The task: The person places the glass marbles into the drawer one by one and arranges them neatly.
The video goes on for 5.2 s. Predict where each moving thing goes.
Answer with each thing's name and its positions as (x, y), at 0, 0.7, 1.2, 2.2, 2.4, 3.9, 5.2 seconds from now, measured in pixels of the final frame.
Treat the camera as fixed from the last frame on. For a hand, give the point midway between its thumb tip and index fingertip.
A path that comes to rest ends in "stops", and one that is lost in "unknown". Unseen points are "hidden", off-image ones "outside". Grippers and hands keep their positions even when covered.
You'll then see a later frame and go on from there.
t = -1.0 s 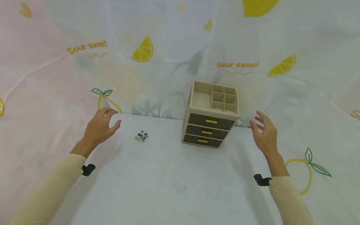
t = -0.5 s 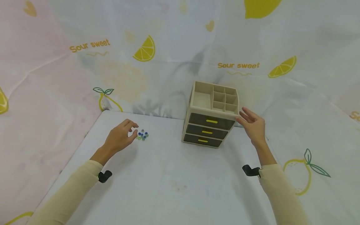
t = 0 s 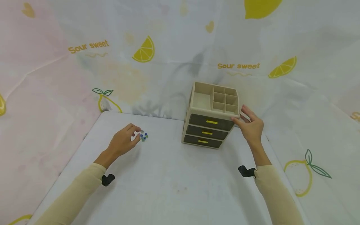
translucent gray drawer with yellow handle: (207, 133) (207, 133) (207, 133) (208, 133) (209, 133) (208, 147) (208, 153)
left hand: (137, 134) (146, 137) (167, 134) (206, 133) (206, 133) (205, 152) (190, 164)

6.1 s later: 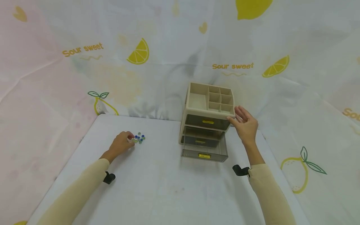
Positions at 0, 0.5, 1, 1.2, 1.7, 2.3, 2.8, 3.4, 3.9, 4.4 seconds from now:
yellow-green glass marble: (133, 140) (133, 139) (133, 139) (134, 138) (147, 133) (175, 137) (191, 140) (193, 147) hidden hidden
left hand: (130, 140) (130, 141) (129, 140) (129, 139) (144, 133) (171, 137) (188, 142) (190, 149) (186, 150) (187, 150)

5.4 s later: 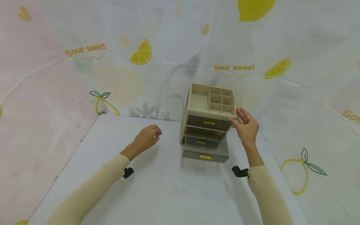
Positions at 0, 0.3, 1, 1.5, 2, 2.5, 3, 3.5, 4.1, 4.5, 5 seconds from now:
pale green glass marble: hidden hidden (137, 141) (137, 139) (141, 137) (157, 135) (178, 135) (192, 140) (197, 148) hidden hidden
left hand: (157, 135) (140, 137) (134, 140) (133, 140) (137, 136) (154, 135) (174, 136) (189, 141) (194, 150) (189, 152) (186, 149)

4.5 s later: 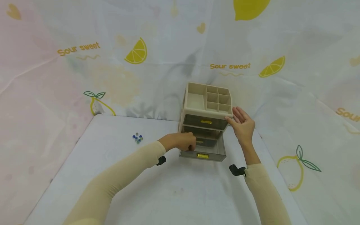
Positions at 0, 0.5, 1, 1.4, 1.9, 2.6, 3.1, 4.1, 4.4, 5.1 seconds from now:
teal glass marble: (138, 142) (138, 142) (138, 142) (138, 142) hidden hidden hidden (138, 141) (145, 140) (165, 135)
left hand: (186, 152) (184, 149) (190, 151) (194, 149) (180, 133) (143, 136) (136, 142) (135, 143) (138, 141) (162, 136)

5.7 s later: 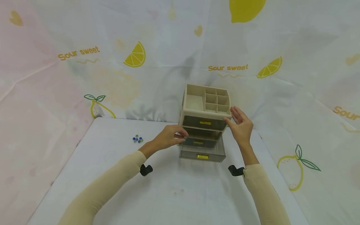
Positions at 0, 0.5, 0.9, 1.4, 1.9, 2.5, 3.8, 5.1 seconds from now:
teal glass marble: (186, 137) (194, 143) hidden hidden hidden hidden hidden hidden
left hand: (183, 139) (191, 146) (193, 153) (189, 152) (188, 152) (192, 150) (140, 136) (130, 140)

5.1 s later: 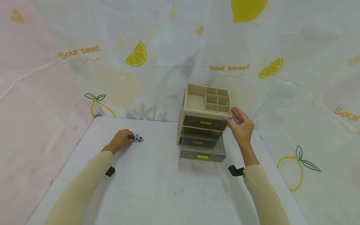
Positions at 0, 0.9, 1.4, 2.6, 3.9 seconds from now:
dark blue glass marble: (133, 138) (134, 131) (146, 129) (186, 136) (194, 149)
left hand: (130, 139) (131, 132) (143, 130) (183, 136) (192, 150)

